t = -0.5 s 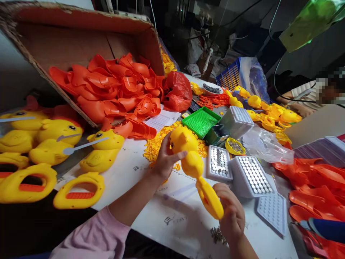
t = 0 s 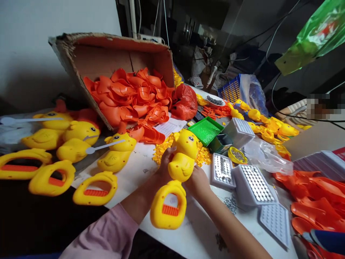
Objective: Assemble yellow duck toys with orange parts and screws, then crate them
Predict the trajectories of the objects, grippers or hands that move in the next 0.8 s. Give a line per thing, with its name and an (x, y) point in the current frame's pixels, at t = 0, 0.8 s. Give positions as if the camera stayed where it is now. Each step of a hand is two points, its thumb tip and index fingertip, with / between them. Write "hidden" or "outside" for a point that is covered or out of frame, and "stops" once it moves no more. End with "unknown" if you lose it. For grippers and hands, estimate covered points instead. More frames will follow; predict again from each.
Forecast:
yellow duck toy with loop handle: (180, 173) (199, 199)
left hand: (176, 145)/(186, 148) (204, 176)/(209, 175)
right hand: (184, 174)/(181, 175) (226, 179)/(224, 177)

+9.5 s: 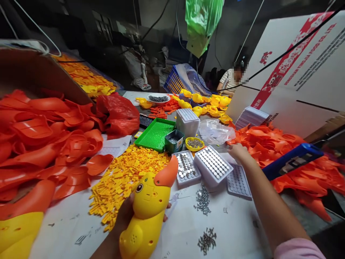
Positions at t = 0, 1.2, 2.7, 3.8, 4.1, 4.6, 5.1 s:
yellow duck toy with loop handle: (144, 223) (152, 240) (120, 218) (159, 239) (161, 239) (162, 237) (169, 245)
orange upper beak piece: hidden (207, 169) (137, 151) (165, 172) (160, 173) (158, 174) (167, 178)
orange lower beak piece: (167, 173) (184, 183) (155, 158) (180, 177) (177, 172) (177, 172) (184, 179)
white plastic pull-tab strip: hidden hidden (151, 231) (183, 184) (183, 185) (188, 199) (210, 194)
small yellow battery cover: hidden hidden (150, 173) (176, 198) (174, 201) (173, 200) (181, 205)
left hand: (132, 192)/(158, 191) (153, 200)/(169, 197) (115, 184)/(140, 182) (150, 191)/(168, 190) (143, 198)/(151, 203) (143, 193)/(144, 211) (152, 196)/(152, 215)
right hand: (225, 148)/(228, 146) (198, 182)/(199, 173) (170, 220)/(166, 219) (182, 194)/(184, 197) (184, 197)/(184, 198) (192, 194)/(190, 196) (196, 196)/(197, 190)

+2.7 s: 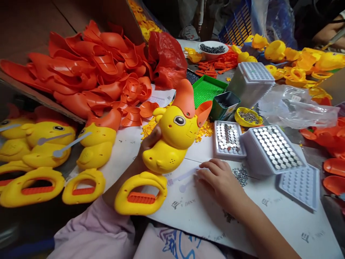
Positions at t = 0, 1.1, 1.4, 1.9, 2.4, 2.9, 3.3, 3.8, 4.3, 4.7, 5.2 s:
yellow duck toy with loop handle: (162, 157) (192, 190) (194, 191) (196, 189) (200, 198) (200, 196) (199, 194) (194, 196) (196, 194) (196, 193) (196, 191)
orange upper beak piece: (185, 98) (209, 133) (204, 132) (201, 132) (208, 140) (206, 140) (206, 140) (207, 141) (207, 141) (206, 140) (203, 138)
orange lower beak piece: (203, 113) (227, 145) (225, 139) (224, 138) (229, 149) (225, 146) (224, 146) (225, 149) (224, 148) (221, 146) (222, 144)
white plastic pull-tab strip: (182, 177) (230, 153) (231, 155) (238, 173) (279, 183) (277, 189) (271, 205) (262, 210) (253, 219) (248, 199) (224, 199)
small yellow battery cover: (194, 128) (216, 164) (213, 165) (213, 164) (219, 172) (219, 170) hidden hidden hidden hidden hidden
left hand: (161, 126)/(181, 134) (192, 146)/(207, 153) (184, 149)/(188, 157) (184, 145)/(181, 160) (191, 151)/(186, 166) (190, 154)/(185, 169) (190, 153)/(185, 169) (189, 152)/(183, 166) (191, 153)/(182, 169) (191, 152)/(183, 167) (186, 150)/(183, 166)
right hand: (201, 178)/(197, 175) (227, 164)/(226, 167) (229, 168)/(226, 168) (245, 171)/(239, 170) (246, 174)/(254, 168) (244, 175)/(249, 169) (239, 179)/(243, 173) (226, 179)/(229, 173) (229, 181)/(232, 174) (225, 176)/(226, 167) (221, 170)/(225, 153)

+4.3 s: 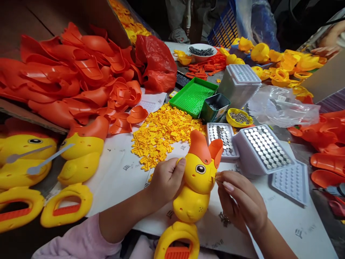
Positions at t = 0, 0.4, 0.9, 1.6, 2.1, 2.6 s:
yellow duck toy with loop handle: (190, 204) (191, 203) (188, 196) (190, 198) (210, 195) (189, 182)
orange upper beak piece: (199, 146) (199, 145) (193, 144) (195, 148) (205, 145) (196, 136)
orange lower beak piece: (216, 152) (215, 151) (211, 148) (213, 150) (221, 143) (216, 141)
white plastic pull-tab strip: (247, 229) (243, 206) (213, 201) (186, 202) (204, 184) (183, 169)
left hand: (183, 160)/(176, 177) (184, 158)/(176, 175) (179, 157)/(176, 174) (179, 166)/(177, 182) (191, 174)/(183, 185) (189, 228)/(177, 182)
right hand: (223, 187)/(223, 182) (219, 181)/(219, 173) (214, 176)/(218, 157) (214, 197)/(209, 151) (221, 175)/(212, 152) (215, 178)/(211, 153)

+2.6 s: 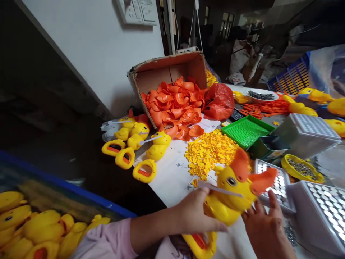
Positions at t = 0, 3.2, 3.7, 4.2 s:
yellow duck toy with loop handle: (221, 207) (162, 154) stops
orange upper beak piece: (240, 165) (178, 132) stops
orange lower beak piece: (263, 181) (186, 140) stops
white plastic pull-tab strip: (218, 190) (163, 141) stops

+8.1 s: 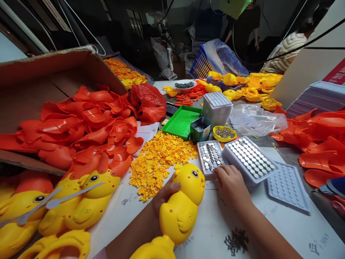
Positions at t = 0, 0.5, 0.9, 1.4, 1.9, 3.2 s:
yellow duck toy with loop handle: (179, 214) (184, 218) (189, 210) (188, 208) (187, 207) (184, 205)
left hand: (179, 183)/(192, 173) (186, 191)/(197, 190) (189, 198)/(195, 174) (187, 195)/(199, 182) (187, 197)/(193, 174) (182, 201)/(187, 171)
right hand: (218, 173)/(214, 176) (206, 191)/(206, 192) (203, 194)/(208, 195) (209, 194)/(208, 190) (206, 192)/(204, 185) (213, 206)/(206, 197)

